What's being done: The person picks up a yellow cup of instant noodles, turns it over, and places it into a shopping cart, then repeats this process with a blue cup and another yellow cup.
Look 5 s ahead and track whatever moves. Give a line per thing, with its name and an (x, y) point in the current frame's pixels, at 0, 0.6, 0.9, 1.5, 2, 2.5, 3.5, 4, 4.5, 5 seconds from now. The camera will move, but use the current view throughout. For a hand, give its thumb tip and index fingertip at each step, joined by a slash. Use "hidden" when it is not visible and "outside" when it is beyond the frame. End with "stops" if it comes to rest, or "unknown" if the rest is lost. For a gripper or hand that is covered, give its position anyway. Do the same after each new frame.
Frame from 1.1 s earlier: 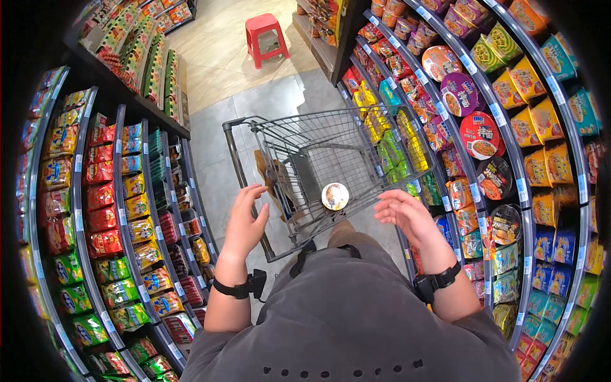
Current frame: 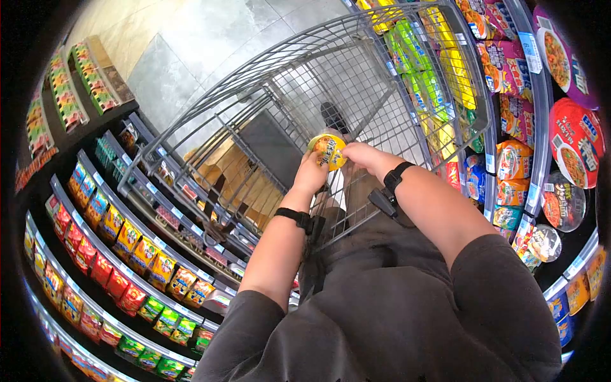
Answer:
yellow instant noodle cup: (327, 152) (338, 152) (341, 172) (288, 329) (301, 381) outside (514, 344) (554, 340) hidden hidden
left hand: (325, 164)/(318, 153) (325, 154)/(323, 148) (316, 173)/(317, 157) (285, 349)/(239, 322) outside/(262, 374) outside (493, 352)/(519, 344) (530, 348)/(558, 341) unknown
right hand: (340, 155)/(337, 155) (347, 154)/(346, 156) (355, 162)/(362, 165) (314, 304)/(331, 308) outside/(347, 381) outside (489, 365)/(511, 347) (516, 372)/(543, 351) (542, 357)/(565, 335) (541, 353)/(563, 335)

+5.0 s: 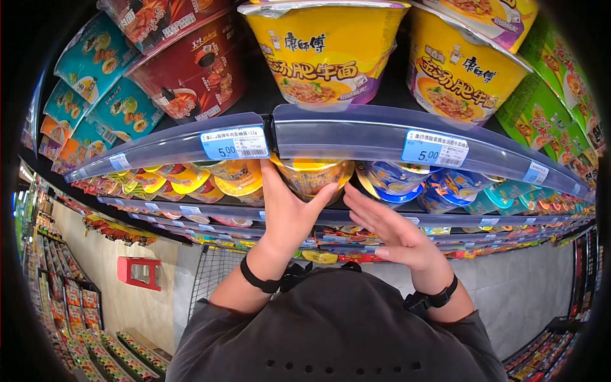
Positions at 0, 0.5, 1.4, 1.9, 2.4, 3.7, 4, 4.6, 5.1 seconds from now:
yellow instant noodle cup: (313, 174) (312, 164) (313, 157) stops
gray wire shopping cart: (214, 275) (214, 275) (238, 323) (236, 336) (242, 346) (333, 355) (336, 357) (327, 352) (326, 347)
left hand: (332, 187)/(273, 145) (332, 190)/(268, 157) (264, 360)/(256, 357) (272, 366)/(261, 356) (281, 369)/(271, 357) (349, 370)/(348, 366) (355, 371)/(351, 366) (358, 365)/(358, 362) (367, 367)/(362, 366)
right hand: (377, 256)/(357, 193) (433, 294)/(409, 254) (431, 341)/(409, 327) outside outside outside/(515, 381) outside/(516, 379) (511, 369)/(505, 361) (504, 360)/(496, 351)

